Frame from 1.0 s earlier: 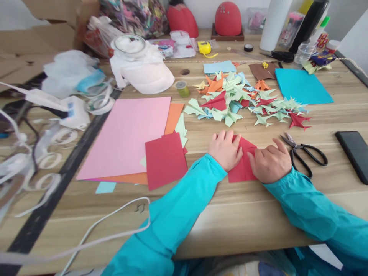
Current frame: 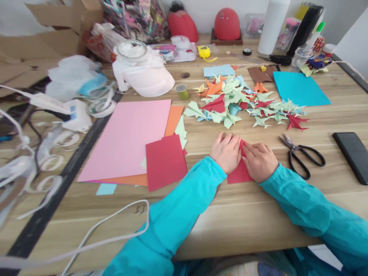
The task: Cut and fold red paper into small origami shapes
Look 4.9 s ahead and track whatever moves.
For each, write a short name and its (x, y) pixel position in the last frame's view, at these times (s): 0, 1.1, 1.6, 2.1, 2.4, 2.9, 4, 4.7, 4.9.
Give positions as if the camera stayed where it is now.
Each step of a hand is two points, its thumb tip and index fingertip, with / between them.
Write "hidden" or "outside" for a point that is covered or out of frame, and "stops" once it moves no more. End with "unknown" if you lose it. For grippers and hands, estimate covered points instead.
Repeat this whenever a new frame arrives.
left hand: (241, 150)/(242, 138) (234, 155)/(243, 143) (237, 158)/(241, 152) (237, 157)/(241, 152) (237, 157)/(240, 151) (237, 157)/(240, 151) (236, 159)/(240, 153) stops
right hand: (244, 156)/(242, 147) (242, 154)/(236, 147) (245, 150)/(239, 146) (243, 146)/(238, 144) (239, 141)/(233, 140) (239, 143)/(235, 140) stops

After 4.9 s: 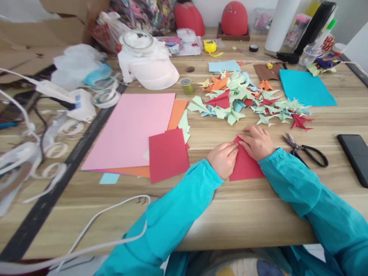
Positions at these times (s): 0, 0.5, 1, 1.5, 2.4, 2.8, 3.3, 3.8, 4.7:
left hand: (236, 155)/(241, 150) (237, 156)/(241, 150) (237, 154)/(241, 152) (236, 157)/(236, 154) (231, 151)/(235, 146) stops

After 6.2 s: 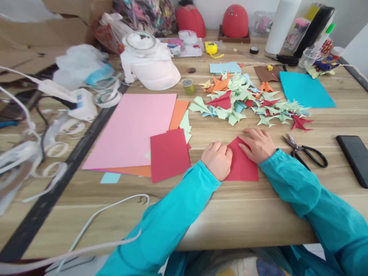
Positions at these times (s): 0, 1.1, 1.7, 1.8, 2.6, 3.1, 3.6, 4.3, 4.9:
red paper sheet with folded pointed tip: (241, 162) (238, 171) (240, 183) (242, 179) (229, 194) (224, 195) (231, 186) (240, 204) (244, 195)
left hand: (228, 156)/(229, 153) (233, 150)/(234, 149) (234, 161)/(236, 168) (231, 159)/(233, 167) (239, 168)/(233, 176) (236, 169)/(232, 175) (236, 160)/(233, 167) (239, 169)/(238, 173) (235, 161)/(233, 166)
right hand: (240, 144)/(238, 136) (245, 145)/(243, 147) (244, 152)/(245, 154) (248, 147)/(249, 150) (241, 167)/(244, 170) (245, 164)/(246, 166) (244, 160)/(246, 163) (237, 173)/(242, 175) (242, 165)/(247, 170)

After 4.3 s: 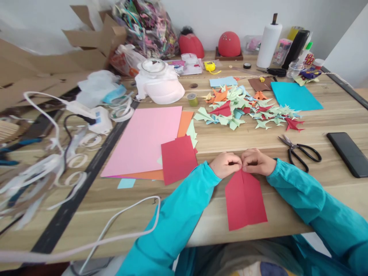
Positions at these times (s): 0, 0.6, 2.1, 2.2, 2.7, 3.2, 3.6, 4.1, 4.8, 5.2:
red paper sheet with folded pointed tip: (245, 198) (248, 189) (259, 186) (257, 185) (244, 167) (249, 168) (246, 169) (245, 169) stops
left hand: (242, 167)/(241, 171) (238, 160)/(237, 164) (240, 160)/(236, 166) (241, 160)/(237, 165) (231, 145)/(232, 146) (241, 158)/(243, 154) (243, 158)/(243, 154) (242, 156)/(244, 149) (239, 155)/(244, 148) (239, 156)/(243, 148)
right hand: (241, 170)/(245, 173) (244, 163)/(249, 167) (248, 167)/(261, 170) (247, 167)/(259, 170) (244, 153)/(244, 155) (250, 152)/(253, 152) (247, 154)/(250, 156) (250, 161)/(244, 157) (245, 181)/(243, 158) (246, 182)/(243, 158)

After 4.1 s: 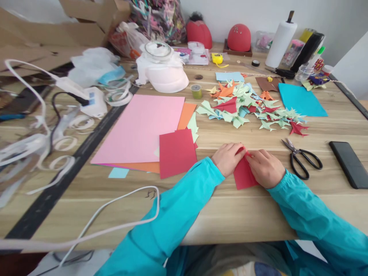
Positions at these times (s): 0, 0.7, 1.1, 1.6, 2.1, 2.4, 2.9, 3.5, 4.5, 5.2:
right hand: (251, 162)/(245, 157) (244, 182)/(244, 158) stops

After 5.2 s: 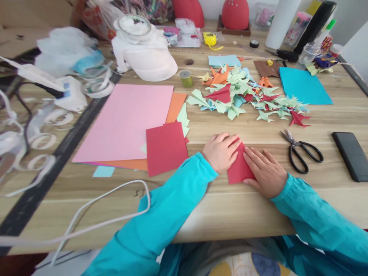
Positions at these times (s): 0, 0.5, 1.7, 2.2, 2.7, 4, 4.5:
right hand: (243, 179)/(243, 154) (243, 179)/(243, 154) (243, 179)/(243, 154) (243, 179)/(243, 155) (240, 180)/(243, 153) (253, 203)/(256, 170) (238, 170)/(239, 145)

